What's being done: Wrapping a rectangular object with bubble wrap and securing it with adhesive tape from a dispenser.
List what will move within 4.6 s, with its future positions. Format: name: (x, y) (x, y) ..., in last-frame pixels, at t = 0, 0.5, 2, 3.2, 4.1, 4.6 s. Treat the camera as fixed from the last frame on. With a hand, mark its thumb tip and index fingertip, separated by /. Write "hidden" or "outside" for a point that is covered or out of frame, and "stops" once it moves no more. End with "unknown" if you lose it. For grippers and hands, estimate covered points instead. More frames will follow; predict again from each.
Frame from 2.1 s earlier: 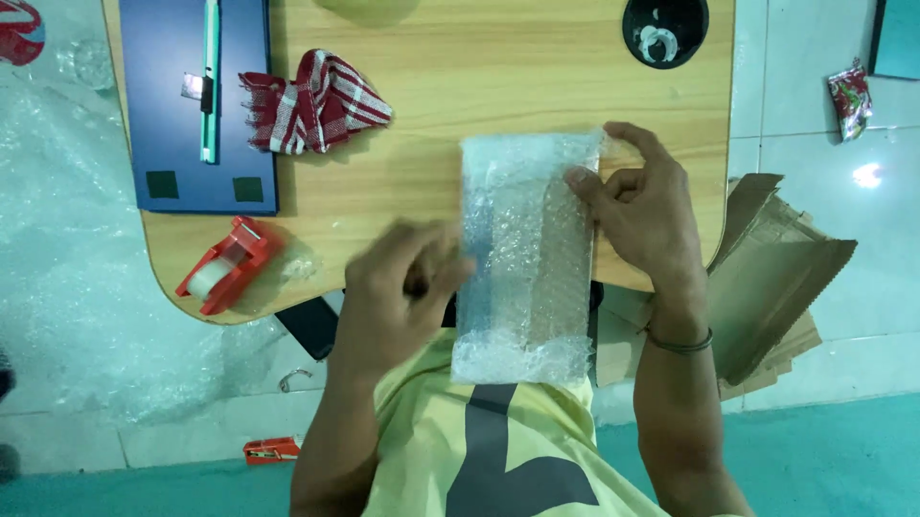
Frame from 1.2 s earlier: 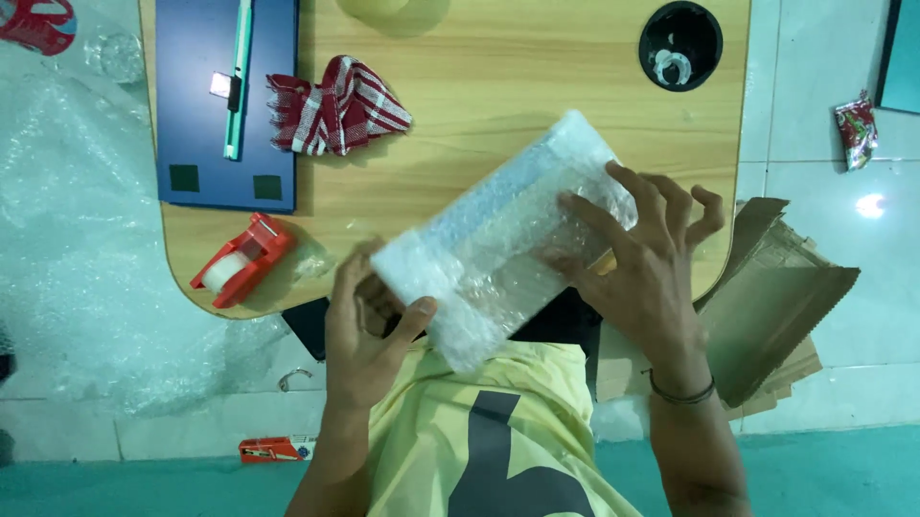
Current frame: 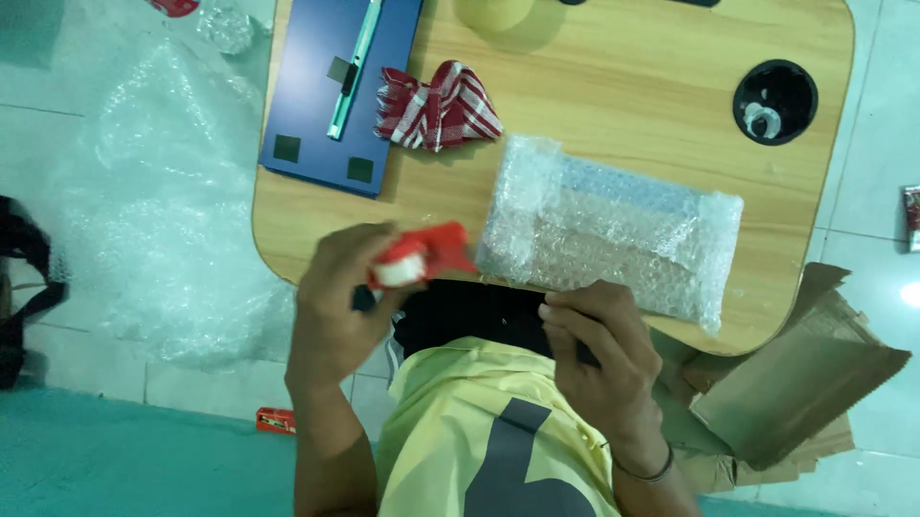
red tape dispenser: (420, 258) (528, 286) (531, 317) (410, 258) (367, 251) (354, 242)
left hand: (414, 288)/(395, 231) (501, 300)/(520, 265) (514, 329)/(528, 289) (420, 284)/(386, 234) (361, 282)/(354, 227) (367, 277)/(329, 226)
right hand: (542, 315)/(547, 316) (536, 316)/(555, 306) (577, 337)/(584, 336) (665, 329)/(633, 323) (656, 316)/(719, 281) (652, 313)/(715, 288)

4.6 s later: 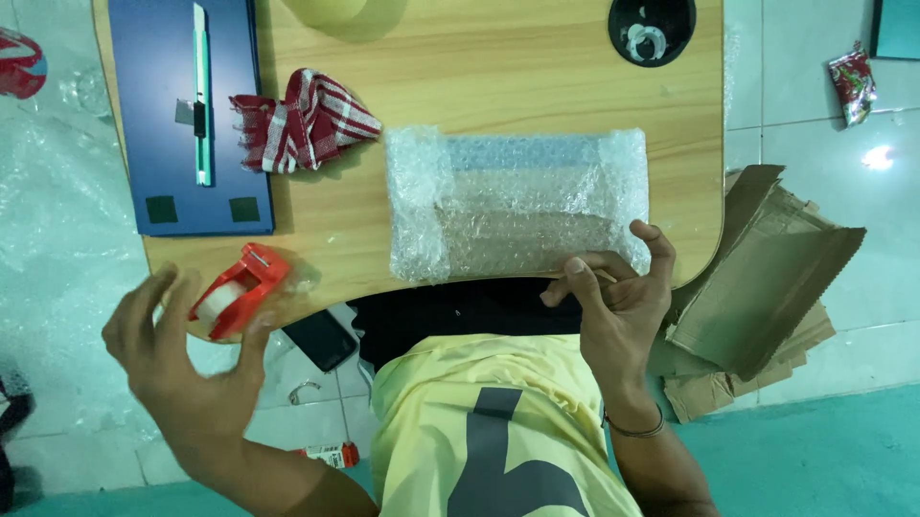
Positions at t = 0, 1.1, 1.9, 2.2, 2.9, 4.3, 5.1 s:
bubble-wrapped rectangular package: (517, 204) (517, 204) (517, 204) (517, 204) (517, 204) (519, 217) (594, 9)
left hand: (271, 314)/(201, 279) (516, 244)/(536, 204) (523, 252)/(549, 208) (526, 250)/(551, 209) (523, 259)/(530, 222) (473, 298)/(386, 195) (511, 117)/(472, 16)
right hand: (575, 268)/(633, 225) (569, 232)/(622, 208) (589, 255)/(626, 217) (581, 260)/(599, 227) (563, 253)/(560, 223) (573, 316)/(662, 192) (687, 118)/outside

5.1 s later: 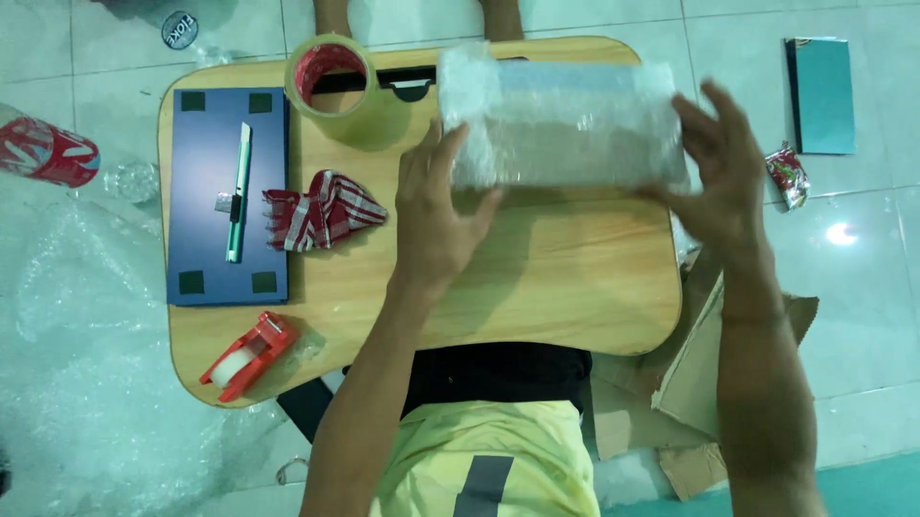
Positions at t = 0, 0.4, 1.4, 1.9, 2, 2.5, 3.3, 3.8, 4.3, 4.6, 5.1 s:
bubble-wrapped rectangular package: (561, 122) (547, 72) (521, 60) stops
clear bubble wrap sheet: (93, 352) (93, 352) (93, 352) (93, 352) (93, 352) (104, 391) (82, 409) (81, 421) (133, 425) (108, 438) (130, 444)
left hand: (496, 195)/(466, 124) (491, 151)/(463, 87) (3, 410)/outside (117, 368)/(126, 372) (131, 349)/(136, 368) (123, 344)/(126, 339) (133, 338)/(152, 343) (166, 345)/(159, 347) (227, 299)/(208, 283) (158, 368)/(157, 367) (163, 422)/(175, 417)
right hand: (633, 197)/(706, 86) (612, 138)/(663, 18) (87, 448)/(53, 419) (193, 362)/(217, 336) (195, 346)/(218, 316) (243, 351)/(247, 308) (232, 398)/(209, 381) (235, 428)/(226, 381) (222, 478)/(187, 452) (229, 447)/(207, 407) (235, 453)/(195, 428)

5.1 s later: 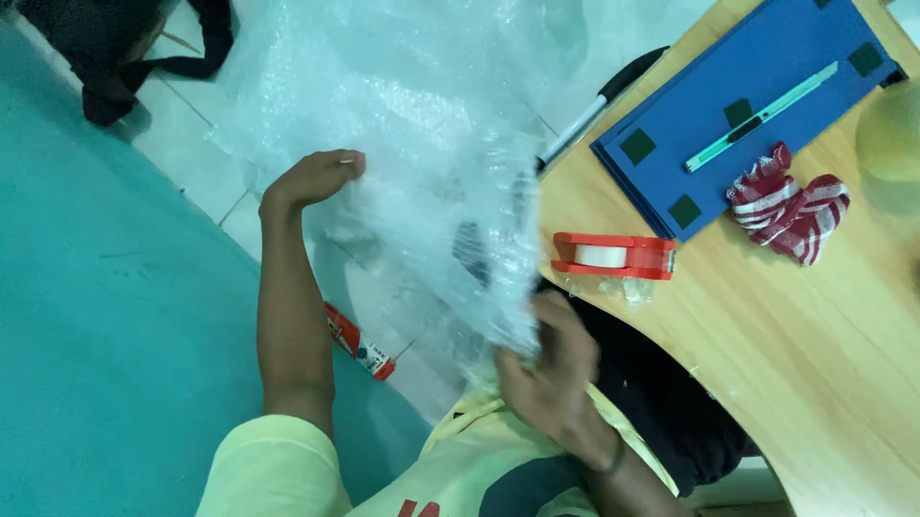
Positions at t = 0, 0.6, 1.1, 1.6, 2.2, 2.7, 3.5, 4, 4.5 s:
clear bubble wrap sheet: (446, 237) (649, 306) (685, 290) (757, 347) (874, 417) outside (883, 388) (917, 403) (899, 415)
left hand: (360, 166)/(355, 163) (513, 227)/(513, 186) (564, 234)/(551, 241) (581, 385)/(562, 340) (716, 436)/(696, 409) (872, 344)/(838, 332) (835, 338)/(840, 278) (695, 386)/(728, 367) (699, 372)/(686, 366)
right hand: (501, 337)/(522, 301) (686, 459)/(759, 380) (828, 378)/(830, 351) outside outside outside (771, 492)/(840, 428) (708, 470)/(762, 446) (709, 402)/(734, 395)

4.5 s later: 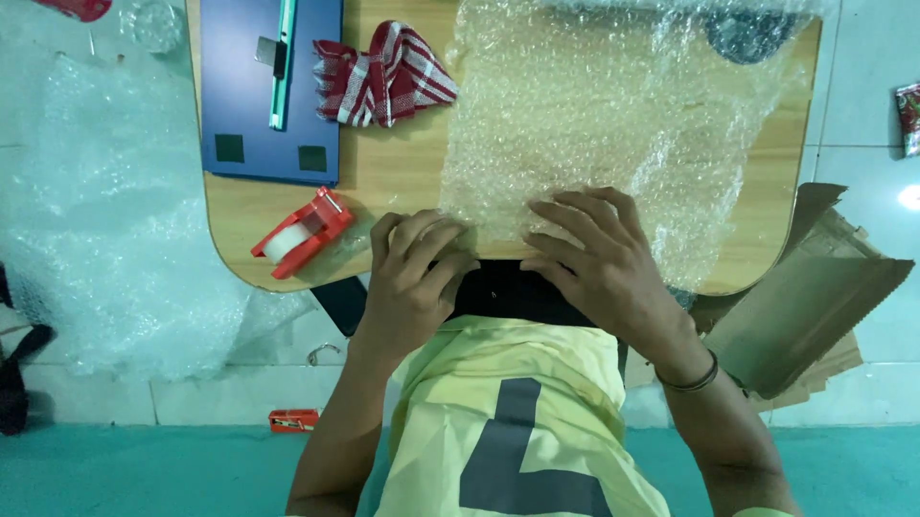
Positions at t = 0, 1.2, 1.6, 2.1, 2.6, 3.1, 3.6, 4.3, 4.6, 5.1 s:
clear bubble wrap sheet: (611, 129) (611, 129) (611, 129) (611, 129) (611, 129) (611, 129) (611, 129) (619, 145) (617, 147) (609, 148)
left hand: (481, 251)/(468, 256) (520, 262)/(520, 241) (514, 241)/(529, 256) (478, 234)/(521, 258) (486, 230)/(516, 265) (492, 234)/(516, 268) (531, 260)/(512, 258) (499, 229)/(503, 238) (455, 242)/(447, 247) (362, 250)/(364, 242)
right hand: (515, 262)/(526, 239) (528, 230)/(530, 226) (525, 237)/(534, 227) (528, 244)/(538, 232) (530, 243)/(540, 237) (533, 235)/(541, 239) (527, 226)/(535, 224) (527, 231)/(531, 226) (527, 228)/(534, 223) (524, 258)/(528, 234)

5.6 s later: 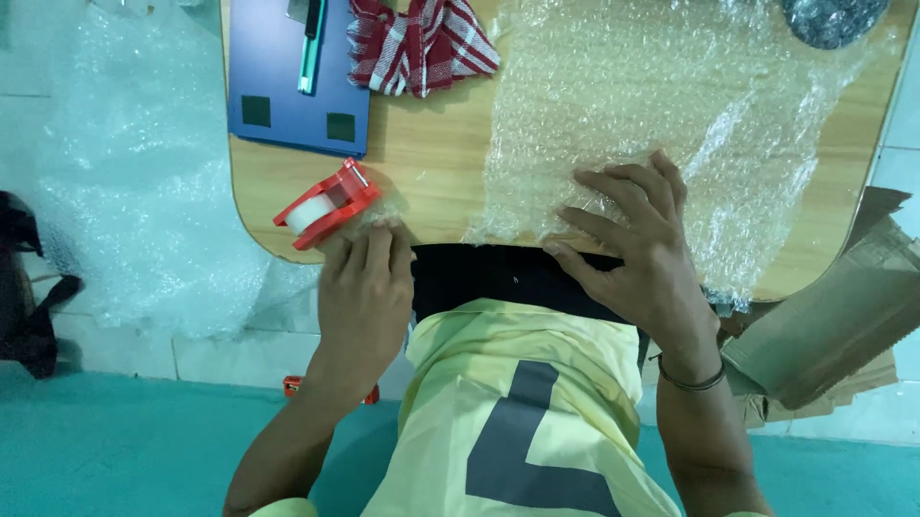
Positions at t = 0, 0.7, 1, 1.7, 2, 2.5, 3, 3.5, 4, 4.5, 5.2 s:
clear bubble wrap sheet: (661, 129) (671, 131) (673, 132) (689, 130) (687, 129) (682, 129) (685, 133) (680, 135) (678, 133) (675, 136) (691, 122)
left hand: (401, 250)/(391, 222) (506, 248)/(502, 213) (519, 260)/(500, 218) (510, 280)/(496, 221) (518, 278)/(500, 231) (512, 273)/(503, 231) (525, 260)/(521, 221) (545, 259)/(541, 231) (539, 244)/(561, 261) (489, 237)/(518, 268) (382, 224)/(384, 225)
right hand: (551, 248)/(560, 219) (589, 245)/(586, 228) (585, 239)/(584, 225) (593, 253)/(608, 194) (579, 277)/(609, 199) (686, 203)/(698, 176) (545, 263)/(545, 259) (568, 245)/(565, 238) (566, 244)/(564, 245) (602, 218)/(591, 219) (565, 255)/(573, 254)

